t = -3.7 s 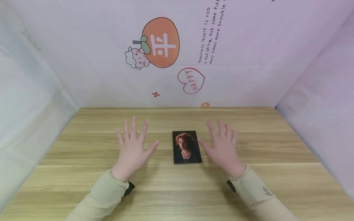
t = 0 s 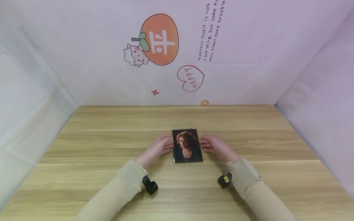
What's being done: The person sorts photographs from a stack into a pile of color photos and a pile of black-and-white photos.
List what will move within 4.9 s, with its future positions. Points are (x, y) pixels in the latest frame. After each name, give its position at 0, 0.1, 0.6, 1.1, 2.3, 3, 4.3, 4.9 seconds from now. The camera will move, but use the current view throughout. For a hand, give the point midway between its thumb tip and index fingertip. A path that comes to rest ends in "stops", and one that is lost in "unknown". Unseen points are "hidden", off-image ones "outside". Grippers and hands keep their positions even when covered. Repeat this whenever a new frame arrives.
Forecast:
color portrait photo of a red-haired person: (187, 145) (187, 145) (187, 142) (175, 144) (137, 144) stops
left hand: (175, 138) (174, 138) (176, 139) (163, 141) (129, 142) (128, 143) (135, 140) (152, 142)
right hand: (205, 137) (205, 138) (203, 136) (190, 137) (152, 140) (150, 142) (156, 136) (169, 138)

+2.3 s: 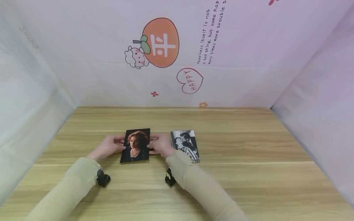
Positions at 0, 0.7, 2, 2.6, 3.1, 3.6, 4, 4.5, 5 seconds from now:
left hand: (128, 143) (127, 144) (134, 141) (151, 142) (165, 144) (174, 144) (175, 144) (175, 144) (177, 150)
right hand: (151, 141) (150, 143) (155, 137) (169, 139) (183, 141) (196, 138) (200, 141) (200, 141) (198, 143)

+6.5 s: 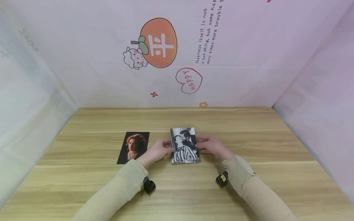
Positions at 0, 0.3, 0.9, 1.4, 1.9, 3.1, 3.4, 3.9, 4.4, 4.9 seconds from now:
black-and-white photo of a couple with striped clothing: (185, 145) (186, 143) (192, 142) (205, 142) (217, 144) (226, 146) stops
left hand: (178, 145) (177, 142) (183, 142) (195, 143) (208, 145) (218, 148) (218, 148) (216, 146) (208, 145) (195, 141)
right hand: (199, 141) (202, 140) (208, 138) (219, 138) (231, 140) (241, 144) (241, 144) (239, 141) (225, 141) (212, 140)

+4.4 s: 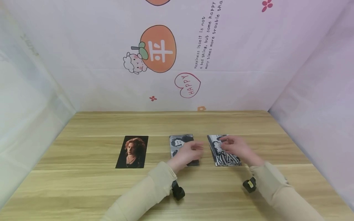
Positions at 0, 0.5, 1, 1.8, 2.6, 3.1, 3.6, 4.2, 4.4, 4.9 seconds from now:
black-and-white close-up photo of two people: (184, 150) (184, 150) (184, 150) (184, 150) (185, 151) (186, 151) (186, 151) (187, 151) (189, 150) (197, 149)
left hand: (207, 148) (194, 144) (181, 143) (174, 144) (174, 145) (175, 145) (176, 148) (176, 147) (178, 147) (185, 146)
right hand: (223, 144) (210, 143) (204, 143) (199, 146) (198, 146) (200, 146) (200, 145) (201, 145) (203, 144) (210, 141)

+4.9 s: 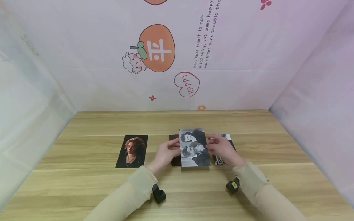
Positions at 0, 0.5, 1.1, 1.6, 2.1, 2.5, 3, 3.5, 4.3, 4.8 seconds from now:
black-and-white close-up photo of two people: (194, 147) (207, 148) (218, 147) (222, 147) stops
left hand: (184, 145) (198, 145) (208, 145) (212, 147) (214, 147) (216, 148) (215, 148) (212, 151) (206, 143) (200, 144)
right hand: (209, 140) (222, 142) (233, 142) (236, 142) (237, 143) (238, 144) (238, 145) (238, 145) (232, 142) (222, 144)

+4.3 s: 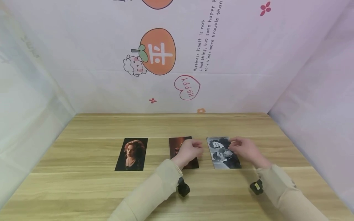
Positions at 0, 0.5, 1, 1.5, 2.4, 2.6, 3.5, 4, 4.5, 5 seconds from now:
left hand: (206, 146) (200, 147) (191, 149) (183, 148) (174, 149) stops
right hand: (232, 145) (222, 147) (210, 149) (203, 152) (198, 148) (198, 148) (198, 149) (198, 149) (199, 149) (200, 146)

